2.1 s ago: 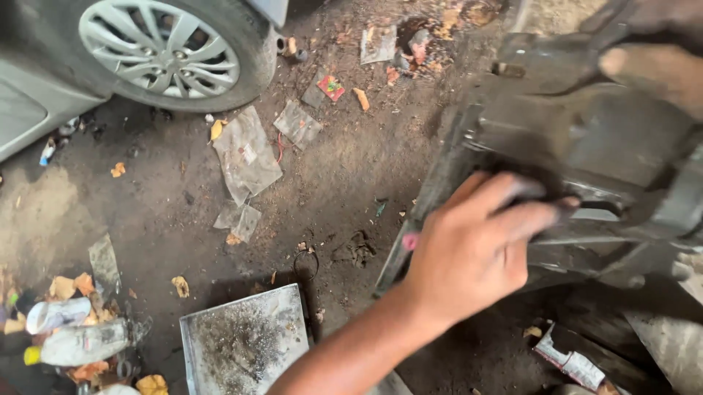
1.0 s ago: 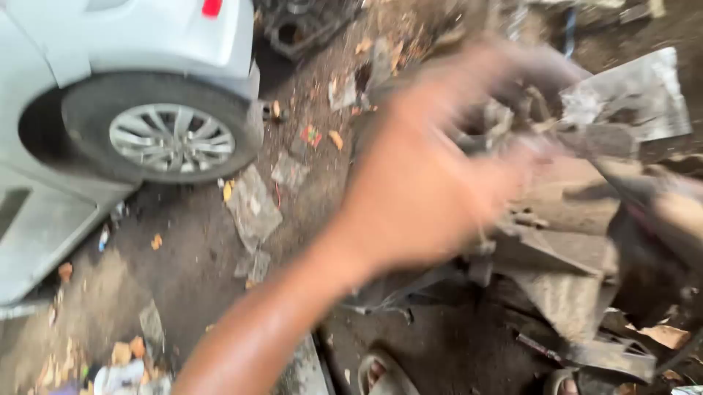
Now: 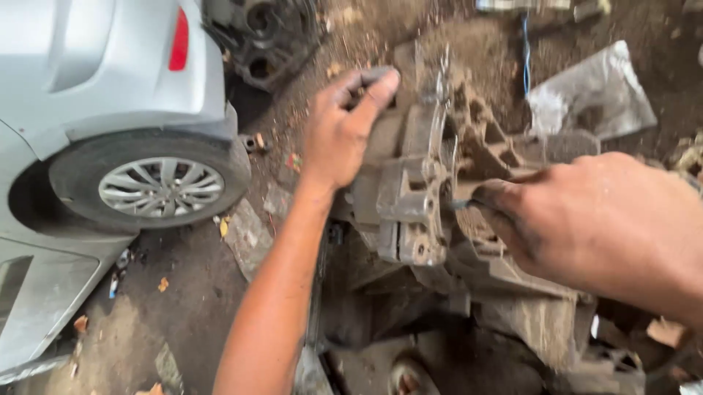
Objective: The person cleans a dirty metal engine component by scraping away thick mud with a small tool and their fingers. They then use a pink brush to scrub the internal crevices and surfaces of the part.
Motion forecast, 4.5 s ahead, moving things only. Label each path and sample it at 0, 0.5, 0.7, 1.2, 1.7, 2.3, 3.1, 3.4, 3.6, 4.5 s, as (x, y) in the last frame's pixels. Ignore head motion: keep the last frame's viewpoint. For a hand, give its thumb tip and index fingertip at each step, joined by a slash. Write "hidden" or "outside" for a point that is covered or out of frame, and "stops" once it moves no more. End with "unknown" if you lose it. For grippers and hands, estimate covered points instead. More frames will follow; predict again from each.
muddy metal gearbox housing: (461, 219) (460, 225) (461, 220) (494, 194) (495, 185) (505, 173) (490, 198) (491, 204) (481, 199) (492, 192)
pink-handled scraping tool: (472, 204) (466, 181) (467, 193) (522, 93) (486, 90) (561, 50) (613, 137) (560, 132) (516, 146) (606, 147)
left hand: (390, 82)/(393, 77) (382, 78)/(387, 74) (380, 74)/(384, 71) (384, 72)/(384, 71) (387, 70)/(389, 75) (390, 67)/(386, 75) (380, 76)/(380, 63) (382, 74)/(378, 63) (379, 78)/(377, 66) (384, 69)/(377, 63)
right hand: (496, 221)/(524, 212) (496, 226)/(535, 218) (486, 218)/(510, 200) (565, 100)/(554, 71) (520, 92)/(544, 82) (543, 80)/(514, 59) (546, 160)/(542, 133) (539, 149)/(500, 125) (533, 144)/(552, 152) (567, 166)/(560, 147)

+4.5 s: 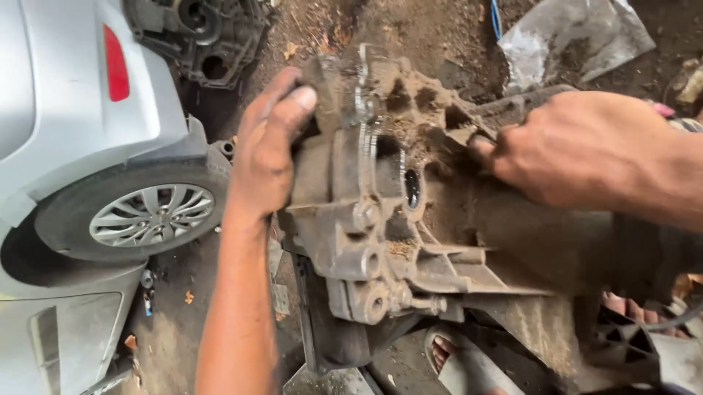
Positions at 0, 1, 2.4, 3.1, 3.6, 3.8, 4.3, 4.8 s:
muddy metal gearbox housing: (445, 208) (441, 217) (433, 224) (440, 220) (445, 223) (444, 224) (449, 218) (435, 216)
pink-handled scraping tool: (566, 132) (462, 131) (541, 124) (541, 131) (445, 137) (529, 104) (500, 81) (527, 127)
left hand: (299, 105)/(302, 85) (305, 107)/(310, 105) (301, 111)/(306, 115) (304, 111)/(304, 123) (302, 117)/(305, 107) (302, 116)/(312, 100) (297, 115)/(307, 96) (302, 113)/(318, 101)
right hand: (526, 158)/(520, 135) (489, 130)/(536, 127) (504, 154)/(460, 120) (504, 157)/(465, 128) (471, 142)/(516, 149) (482, 127)/(515, 135) (468, 129)/(492, 123) (480, 145)/(509, 127)

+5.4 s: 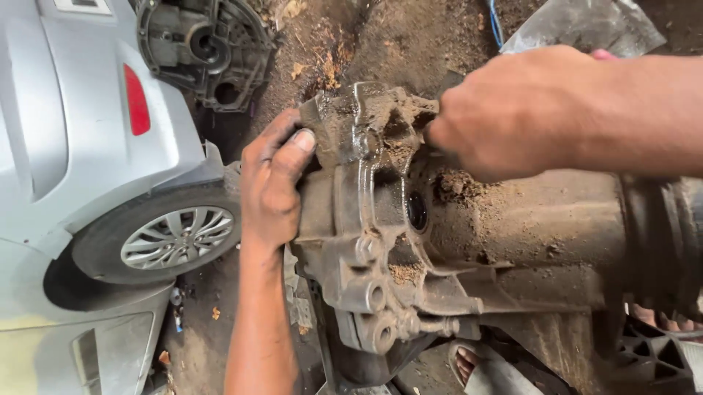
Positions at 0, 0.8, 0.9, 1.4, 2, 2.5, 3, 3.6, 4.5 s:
muddy metal gearbox housing: (450, 225) (445, 233) (442, 232) (440, 228) (437, 230) (447, 229) (447, 228) (449, 230) (442, 227)
pink-handled scraping tool: (511, 104) (524, 203) (532, 198) (529, 166) (447, 201) (526, 160) (501, 244) (529, 155) (541, 178)
left hand: (302, 144)/(317, 130) (300, 150)/(309, 148) (299, 150)/(308, 146) (303, 145)/(320, 132) (303, 144)/(315, 131) (306, 141)/(323, 125) (304, 150)/(323, 114) stops
right hand: (461, 137)/(500, 148) (434, 180)/(459, 184) (436, 180)/(461, 191) (480, 176)/(463, 149) (478, 204)/(502, 221) (467, 167)/(462, 160) (417, 181)/(430, 210) (470, 168)/(478, 166) (486, 192)/(462, 161)

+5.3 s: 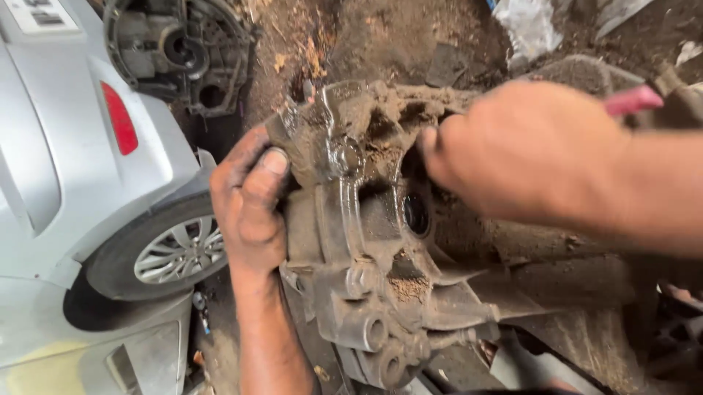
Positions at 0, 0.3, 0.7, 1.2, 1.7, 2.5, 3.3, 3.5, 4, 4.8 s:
muddy metal gearbox housing: (450, 236) (454, 246) (461, 248) (462, 241) (460, 243) (456, 246) (460, 241) (459, 238) (454, 245) (459, 241)
pink-handled scraping tool: (533, 129) (540, 148) (533, 150) (527, 144) (530, 129) (533, 130) (495, 114) (520, 111) (596, 103) (570, 150)
left hand: (278, 169)/(300, 134) (281, 168)/(301, 138) (272, 166)/(290, 144) (274, 163)/(294, 124) (273, 173)/(291, 127) (279, 168)/(300, 137) (274, 170)/(291, 138) (274, 170)/(294, 139) (273, 173)/(290, 140) (274, 172)/(295, 131)
right hand: (449, 150)/(498, 147) (462, 167)/(483, 160) (495, 177)/(512, 175) (492, 158)/(456, 128) (474, 158)/(510, 165) (479, 147)/(509, 133) (486, 141)/(524, 126) (544, 107)/(578, 82) (506, 146)/(576, 152) (497, 194)/(526, 149)

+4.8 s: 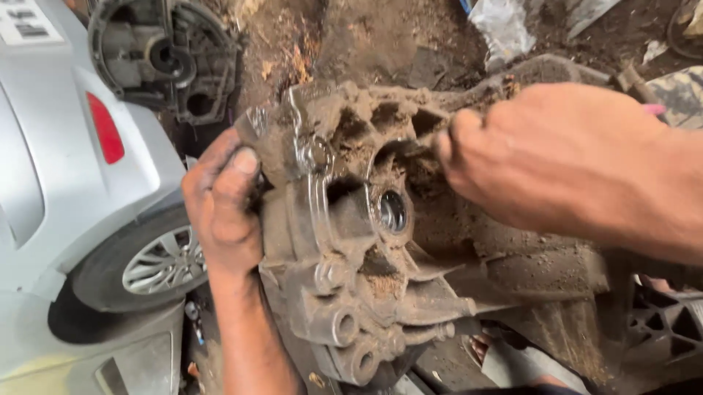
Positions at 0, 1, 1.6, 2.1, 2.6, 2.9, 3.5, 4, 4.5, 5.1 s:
muddy metal gearbox housing: (434, 225) (431, 228) (440, 234) (429, 241) (430, 236) (423, 235) (429, 234) (429, 231) (434, 225) (424, 227)
pink-handled scraping tool: (538, 132) (540, 168) (494, 113) (494, 133) (550, 101) (542, 120) (556, 142) (535, 145) (506, 156) (550, 149)
left hand: (249, 164)/(271, 126) (252, 160)/(268, 119) (250, 163)/(267, 130) (242, 163)/(268, 128) (242, 162)/(260, 137) (240, 164)/(265, 132) (245, 162)/(266, 125) (247, 157)/(267, 132) (249, 157)/(272, 128) (242, 159)/(263, 124)
right hand: (472, 179)/(498, 134) (482, 188)/(497, 152) (492, 161)/(527, 127) (461, 187)/(503, 163) (504, 158)/(540, 135) (515, 187)/(480, 153) (519, 191)/(475, 152) (502, 191)/(458, 154) (464, 187)/(445, 174) (499, 186)/(529, 181)

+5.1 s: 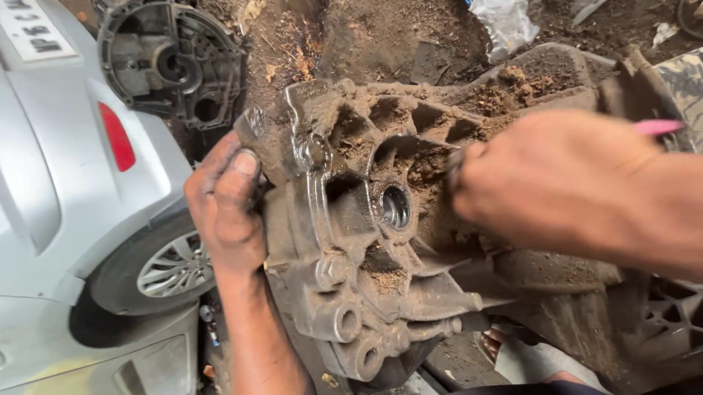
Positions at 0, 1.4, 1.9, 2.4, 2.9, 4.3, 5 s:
muddy metal gearbox housing: (431, 225) (441, 243) (441, 239) (439, 234) (445, 243) (442, 235) (449, 239)
pink-handled scraping tool: (560, 143) (525, 137) (553, 130) (487, 118) (492, 149) (491, 138) (417, 167)
right hand: (507, 182)/(540, 176) (434, 173)/(458, 151) (482, 171)/(498, 136) (445, 170)/(436, 135) (439, 181)/(416, 154) (448, 171)/(433, 142) (446, 186)/(496, 182)

